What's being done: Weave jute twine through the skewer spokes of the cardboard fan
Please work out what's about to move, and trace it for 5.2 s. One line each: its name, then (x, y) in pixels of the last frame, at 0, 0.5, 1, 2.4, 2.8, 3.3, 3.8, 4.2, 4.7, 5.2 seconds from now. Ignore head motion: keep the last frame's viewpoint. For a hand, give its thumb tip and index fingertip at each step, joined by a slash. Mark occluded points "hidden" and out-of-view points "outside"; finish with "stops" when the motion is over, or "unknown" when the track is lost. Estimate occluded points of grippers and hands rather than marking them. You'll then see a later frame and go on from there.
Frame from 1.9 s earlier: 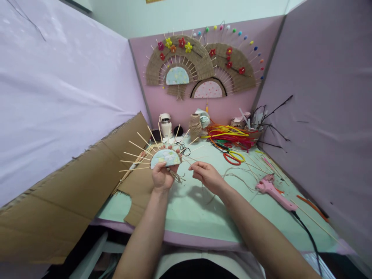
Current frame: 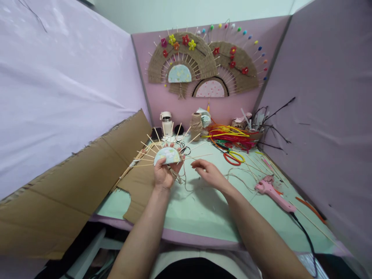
cardboard fan with skewer spokes: (167, 156) (175, 158) (178, 157) (179, 159) (177, 158) (167, 155) (177, 158) (189, 166) (190, 168) (179, 159)
jute twine strand: (187, 177) (192, 172) (195, 171) (195, 168) (194, 167) (214, 153) (212, 155) (213, 156) (213, 157) (218, 154)
left hand: (167, 157)/(168, 146) (177, 158)/(173, 145) (180, 157)/(178, 153) (180, 162)/(184, 155) (179, 160)/(182, 154) (172, 156)/(173, 153) (179, 160)/(184, 156) (190, 170)/(198, 166) (193, 173)/(199, 170) (182, 161)/(187, 156)
right hand: (196, 169)/(191, 168) (191, 164)/(191, 165) (194, 162)/(193, 165) (193, 163)/(195, 167) (194, 163)/(193, 165) (216, 150)/(219, 148) (213, 150)/(217, 149) (214, 149)/(219, 149) (216, 149)/(220, 148) (221, 150)/(225, 147)

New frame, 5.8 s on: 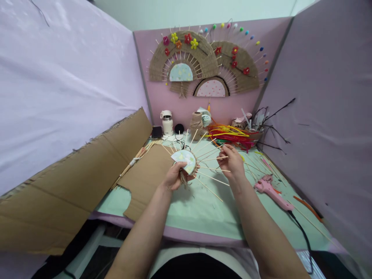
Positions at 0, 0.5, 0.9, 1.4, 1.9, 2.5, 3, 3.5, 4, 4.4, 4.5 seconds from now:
cardboard fan with skewer spokes: (185, 160) (190, 166) (195, 175) (196, 173) (187, 165) (188, 165) (195, 177) (197, 179) (197, 179) (194, 176) (193, 175)
jute twine strand: (219, 151) (216, 153) (210, 160) (211, 156) (215, 152) (223, 150) (210, 157) (211, 156) (211, 156) (212, 153) (213, 153)
left hand: (187, 164)/(193, 161) (191, 171)/(198, 167) (194, 181)/(202, 179) (196, 180)/(202, 172) (189, 169)/(194, 160) (189, 168)/(194, 161) (194, 183)/(203, 174) (196, 183)/(208, 176) (199, 177)/(209, 177) (197, 177)/(203, 174) (196, 175)/(201, 172)
right hand: (221, 147)/(226, 146) (217, 147)/(222, 147) (210, 151)/(214, 149) (212, 150)/(216, 149) (216, 148)/(220, 147) (227, 144)/(231, 144) (210, 151)/(214, 150) (212, 149)/(216, 149) (211, 150)/(215, 149) (212, 148)/(217, 147) (214, 147)/(218, 147)

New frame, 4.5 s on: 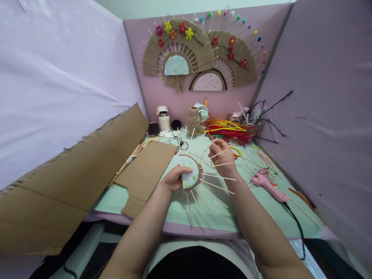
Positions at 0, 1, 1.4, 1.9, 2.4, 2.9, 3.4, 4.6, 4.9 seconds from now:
cardboard fan with skewer spokes: (189, 171) (188, 172) (193, 180) (193, 179) (192, 180) (190, 177) (191, 180) (195, 188) (193, 185)
jute twine strand: (210, 148) (212, 147) (200, 152) (202, 150) (203, 151) (218, 148) (215, 148) (201, 155) (212, 150)
left hand: (192, 171)/(198, 168) (190, 172)/(199, 169) (196, 177)/(206, 178) (193, 172)/(202, 175) (195, 172)/(204, 171) (192, 168)/(200, 167) (194, 172)/(202, 170) (196, 169)/(209, 178) (195, 167)/(204, 172)
right hand: (210, 143)/(214, 142) (216, 140)/(222, 140) (203, 147)/(208, 146) (205, 145)/(210, 144) (207, 144)/(211, 144) (227, 139)/(229, 138) (220, 139)/(224, 139) (203, 148)/(207, 146) (215, 143)/(219, 141)

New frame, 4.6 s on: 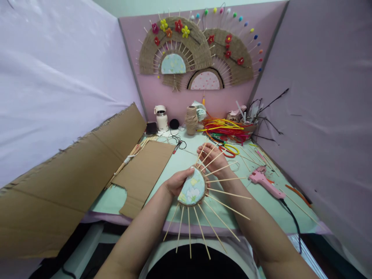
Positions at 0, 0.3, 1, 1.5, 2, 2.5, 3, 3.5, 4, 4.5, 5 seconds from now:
cardboard fan with skewer spokes: (193, 187) (191, 184) (190, 187) (197, 195) (200, 189) (184, 159) (174, 150) (178, 146) (177, 146) (185, 148) (191, 146)
jute twine strand: (199, 153) (210, 149) (206, 151) (190, 162) (203, 162) (216, 162) (213, 164) (213, 164) (216, 163) (216, 164) (187, 169)
left hand: (194, 168)/(207, 177) (193, 166)/(202, 170) (194, 170)/(203, 174) (201, 179)/(210, 180) (202, 172)/(208, 171) (174, 151)/(178, 146) (163, 151)/(166, 145) (168, 149)/(168, 146) (168, 148)/(168, 146) (175, 149)/(175, 147) (174, 150)/(177, 151)
right hand: (201, 147)/(205, 145) (213, 141)/(216, 140) (207, 143)/(212, 142) (189, 156)/(194, 154) unknown

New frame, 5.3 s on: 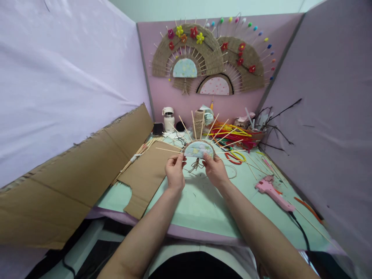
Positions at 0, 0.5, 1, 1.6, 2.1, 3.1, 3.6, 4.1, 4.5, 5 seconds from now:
cardboard fan with skewer spokes: (199, 150) (198, 151) (199, 153) (195, 158) (191, 161) (194, 166) (190, 165) (199, 149) (201, 148) (188, 154)
jute twine strand: (195, 174) (195, 177) (195, 178) (223, 172) (225, 172) (230, 171) (230, 170) (233, 171) (233, 171) (229, 170)
left hand: (183, 153)/(181, 157) (182, 153)/(180, 158) (185, 155)/(184, 156) (197, 164)/(191, 153) unknown
right hand: (204, 152)/(202, 149) (202, 154)/(201, 149) (202, 157)/(201, 153) (195, 164)/(195, 157) (191, 170)/(192, 156) (203, 154)/(199, 156) (200, 158)/(199, 156) (212, 148)/(211, 149) (213, 149)/(212, 148) (199, 156)/(198, 153)

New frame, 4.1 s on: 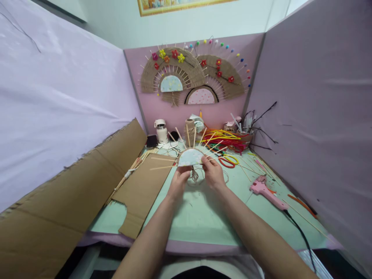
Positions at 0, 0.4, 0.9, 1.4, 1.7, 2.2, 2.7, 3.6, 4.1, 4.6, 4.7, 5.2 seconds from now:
cardboard fan with skewer spokes: (191, 158) (192, 157) (180, 164) (174, 164) (175, 164) (175, 165) (174, 166) (173, 166) (169, 169) (172, 166) stops
jute twine strand: (224, 177) (224, 177) (220, 176) (218, 176) (218, 176) (219, 176) (219, 173) (210, 171) (206, 173) stops
red and yellow scissors: (225, 159) (225, 159) (225, 159) (225, 159) (225, 159) (225, 159) (225, 159) (223, 157) (222, 160) (233, 178) (236, 181) (227, 198)
left hand: (190, 171)/(189, 164) (207, 183)/(207, 175) (187, 162)/(190, 163) (180, 162)/(185, 162) (181, 162)/(189, 161) (181, 163)/(185, 164) (179, 166)/(187, 162) (176, 170)/(183, 162) (177, 170)/(180, 165) (179, 167)/(182, 165) (179, 167)/(182, 165) (180, 165)/(180, 168)
right hand: (202, 156)/(202, 157) (203, 156)/(203, 155) (191, 165)/(190, 162) (189, 167)/(188, 170) (190, 166)/(189, 169) (193, 166)/(192, 168) (196, 167)/(195, 172) (227, 161)/(226, 160) (225, 163)/(227, 161) (222, 182)/(232, 182) (226, 187)/(236, 189) (223, 203)/(232, 205)

